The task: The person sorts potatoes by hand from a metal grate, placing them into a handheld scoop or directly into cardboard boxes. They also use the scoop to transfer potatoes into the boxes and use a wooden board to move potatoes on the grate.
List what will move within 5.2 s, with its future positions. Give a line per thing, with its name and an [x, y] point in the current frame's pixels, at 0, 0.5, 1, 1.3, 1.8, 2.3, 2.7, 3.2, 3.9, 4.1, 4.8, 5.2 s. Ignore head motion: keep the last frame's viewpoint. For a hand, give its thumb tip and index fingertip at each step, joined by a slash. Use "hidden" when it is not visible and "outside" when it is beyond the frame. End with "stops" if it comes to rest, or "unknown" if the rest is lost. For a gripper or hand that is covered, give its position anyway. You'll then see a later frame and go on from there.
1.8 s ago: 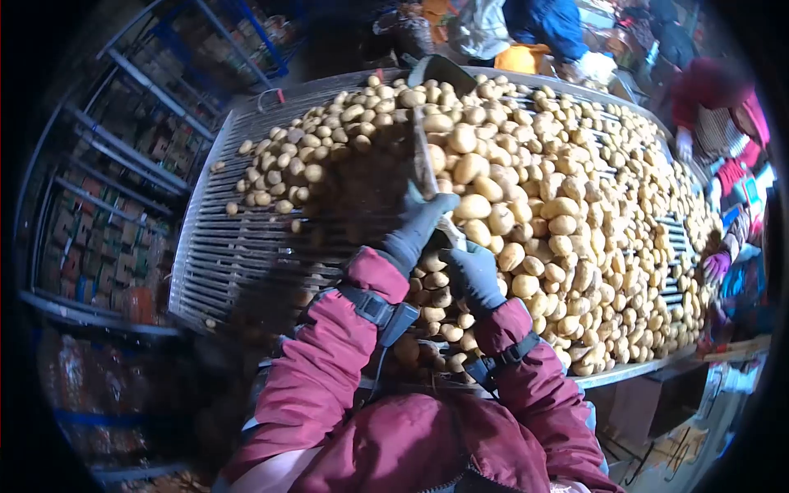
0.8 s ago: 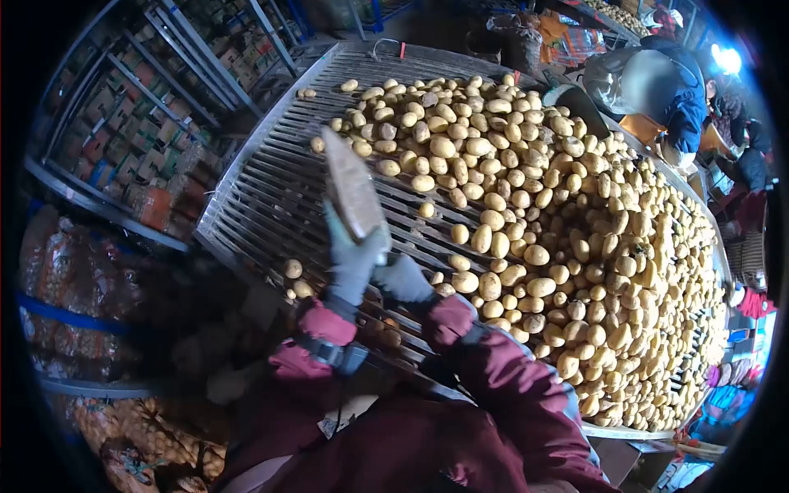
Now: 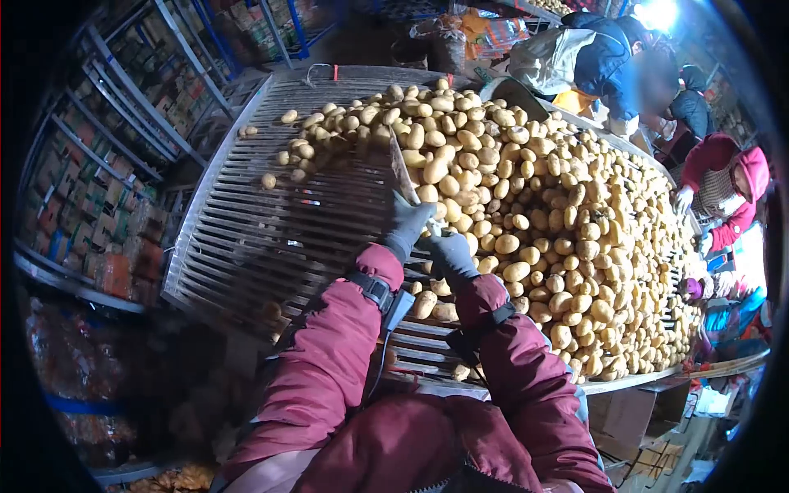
metal hand scoop: [403, 173] [481, 157] [370, 219] [319, 258] stops
left hand: [430, 201]/[406, 186] [498, 220]/[488, 218] [359, 252]/[355, 241] [307, 286]/[280, 273] [466, 285]/[449, 250] [417, 242]/[417, 213] [439, 274]/[436, 240] [538, 294]/[535, 270] [634, 331]/[640, 306] [636, 348]/[636, 329] [639, 320]/[640, 303] [639, 300]/[639, 276]
right hand: [424, 239]/[429, 241] [475, 248]/[477, 255] [395, 285]/[392, 283] [492, 322]/[483, 316] unknown

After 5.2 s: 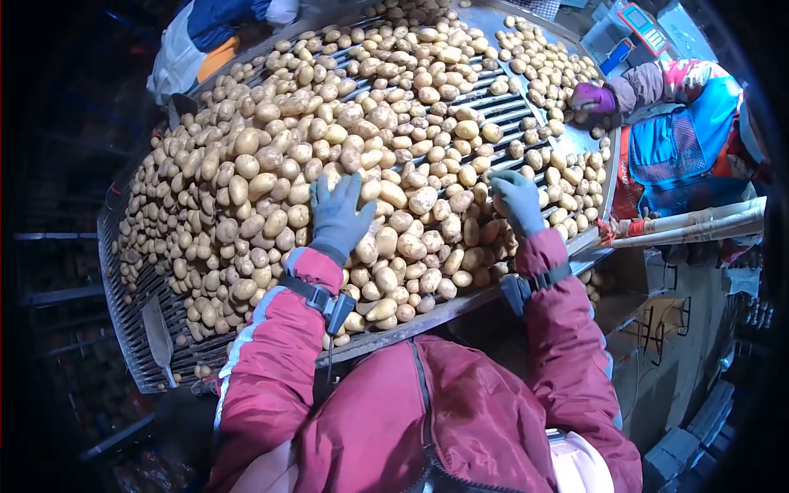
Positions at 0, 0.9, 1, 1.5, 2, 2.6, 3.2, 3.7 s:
oval potato: [501, 205] [522, 211] [529, 230] [512, 249] [525, 311] hidden hidden hidden
large long potato: hidden hidden hidden [345, 187] [418, 207] [439, 286] [480, 291] [550, 283]
left hand: [372, 211]/[357, 178] [358, 190]/[344, 159] [353, 185]/[342, 156] [353, 200]/[344, 174] [417, 182]/[434, 182] [434, 284]/[441, 281] [415, 219]/[408, 187] [450, 203]/[457, 220]
right hand: [492, 187]/[490, 176] [514, 186]/[503, 180] [528, 203]/[511, 201] [523, 231]/[497, 234] [532, 287]/[517, 277] [545, 303]/[544, 289] [487, 283]/[468, 278] [562, 273]/[522, 262]

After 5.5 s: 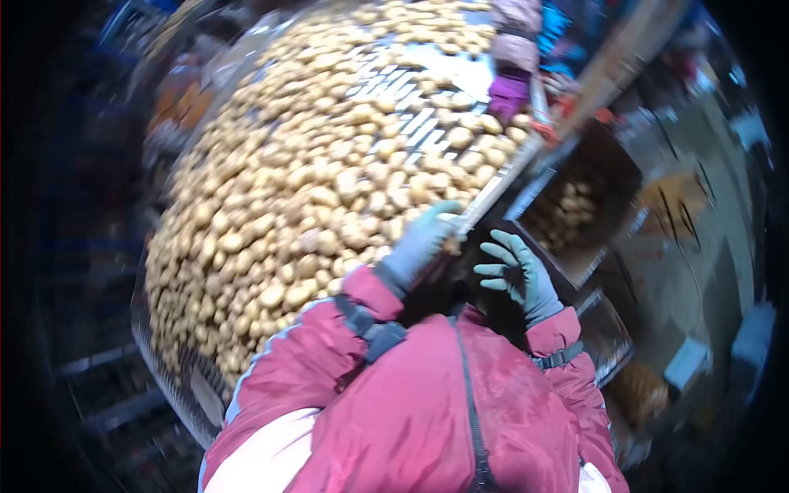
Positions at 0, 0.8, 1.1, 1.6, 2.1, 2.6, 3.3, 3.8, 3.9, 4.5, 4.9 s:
yellow potato: [451, 237] [428, 228] [416, 253] [578, 225] hidden hidden hidden hidden hidden hidden hidden
pale oval potato: hidden hidden hidden hidden [298, 250] [308, 273] [439, 226] hidden hidden hidden hidden
brownish potato: hidden hidden hidden hidden hidden [358, 250] [453, 256] hidden hidden hidden hidden
smooth yellow potato: hidden [277, 295] [277, 295] [277, 295] [277, 295] [277, 295] [277, 295] [272, 293] [270, 290] [299, 322] [328, 329]
left hand: [459, 234]/[463, 219] [368, 188]/[368, 168] [417, 230]/[412, 202] [330, 252]/[326, 231] [296, 233]/[299, 222] [291, 263]/[305, 250] [333, 256]/[327, 241] [275, 301]/[264, 284] [274, 296]/[264, 281] [288, 334]/[280, 318] [236, 321]/[221, 313]
right hand: [518, 239]/[492, 237] [425, 192]/[404, 207] [414, 205]/[396, 210] [585, 204]/[577, 210] [358, 283]/[345, 254] [348, 230]/[337, 246] [446, 225]/[439, 231] [407, 243]/[408, 227] [334, 277]/[334, 261] [293, 309]/[291, 298] [316, 324]/[307, 322]

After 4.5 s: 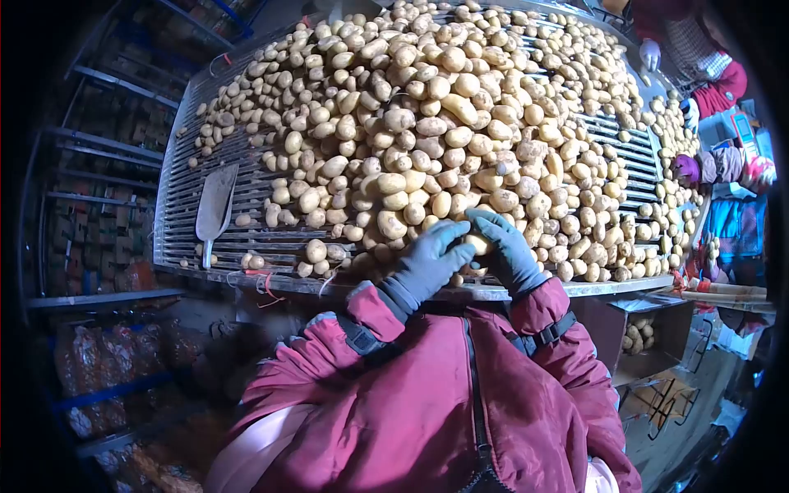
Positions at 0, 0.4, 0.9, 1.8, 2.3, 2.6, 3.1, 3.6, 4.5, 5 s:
smooth yellow potato: [476, 243] [490, 272] [468, 274] [600, 363] [625, 408] [640, 397] hidden hidden hidden hidden
round yellow potato: hidden [384, 165] [397, 223] [618, 338] [644, 401] hidden hidden hidden hidden hidden
left hand: [464, 246]/[463, 222] [398, 176]/[381, 152] [399, 238]/[382, 212] [549, 251]/[557, 229] [538, 183]/[539, 164] [536, 184]/[537, 166] [550, 213]/[554, 189] [617, 195]/[604, 161] [601, 175]/[596, 145] [601, 192]/[599, 165]
right hand: [479, 226]/[473, 213] [482, 258]/[475, 248] [459, 263]/[453, 252] [620, 342]/[619, 330] [645, 400]/[645, 400] [656, 390]/[654, 389] [611, 266]/[596, 253] [590, 233]/[580, 228] [580, 230]/[569, 225] [584, 220]/[574, 214]

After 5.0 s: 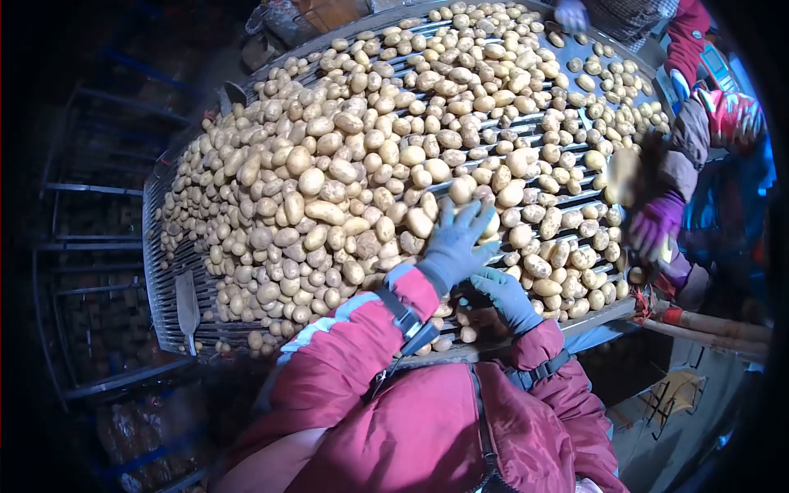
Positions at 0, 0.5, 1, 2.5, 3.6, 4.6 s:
left hand: [491, 246]/[487, 210] [443, 183]/[442, 168] [464, 214]/[453, 196] [446, 260]/[436, 228] [416, 188]/[414, 175] [382, 225]/[367, 199]
right hand: [473, 282]/[465, 274] [490, 287]/[481, 282] [514, 267]/[493, 271] [564, 333]/[556, 320] [500, 257]/[489, 249] [487, 262]/[468, 272]

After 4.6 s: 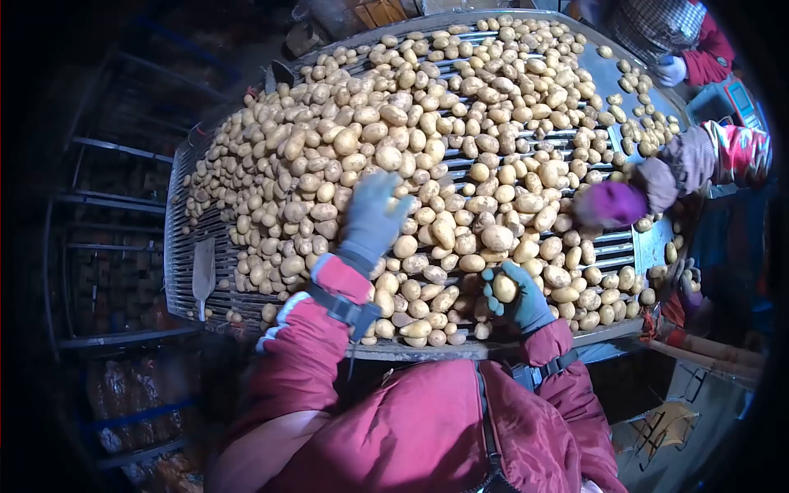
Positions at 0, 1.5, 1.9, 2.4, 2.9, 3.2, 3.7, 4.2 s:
yellow potato: [504, 288] [533, 347] hidden hidden hidden hidden hidden hidden
yellow potato: [393, 205] [524, 319] hidden hidden hidden hidden hidden hidden
round blemished potato: hidden hidden hidden [504, 326] [542, 336] [540, 347] [522, 420] outside
small potato: hidden hidden hidden hidden [526, 253] [533, 324] [531, 402] [529, 476]
left hand: [417, 212]/[406, 187] [472, 259]/[475, 239] [509, 259]/[512, 230] [500, 241]/[492, 222] [527, 270]/[534, 248] [515, 310]/[518, 287] [460, 271]/[473, 240] [460, 271]/[472, 243]
right hand: [511, 261]/[491, 269] [539, 316]/[522, 307] [621, 363]/[620, 351] [498, 313]/[491, 318] [545, 305]/[528, 304] [547, 322]/[533, 316] [547, 402]/[533, 395] [548, 488]/[540, 475]

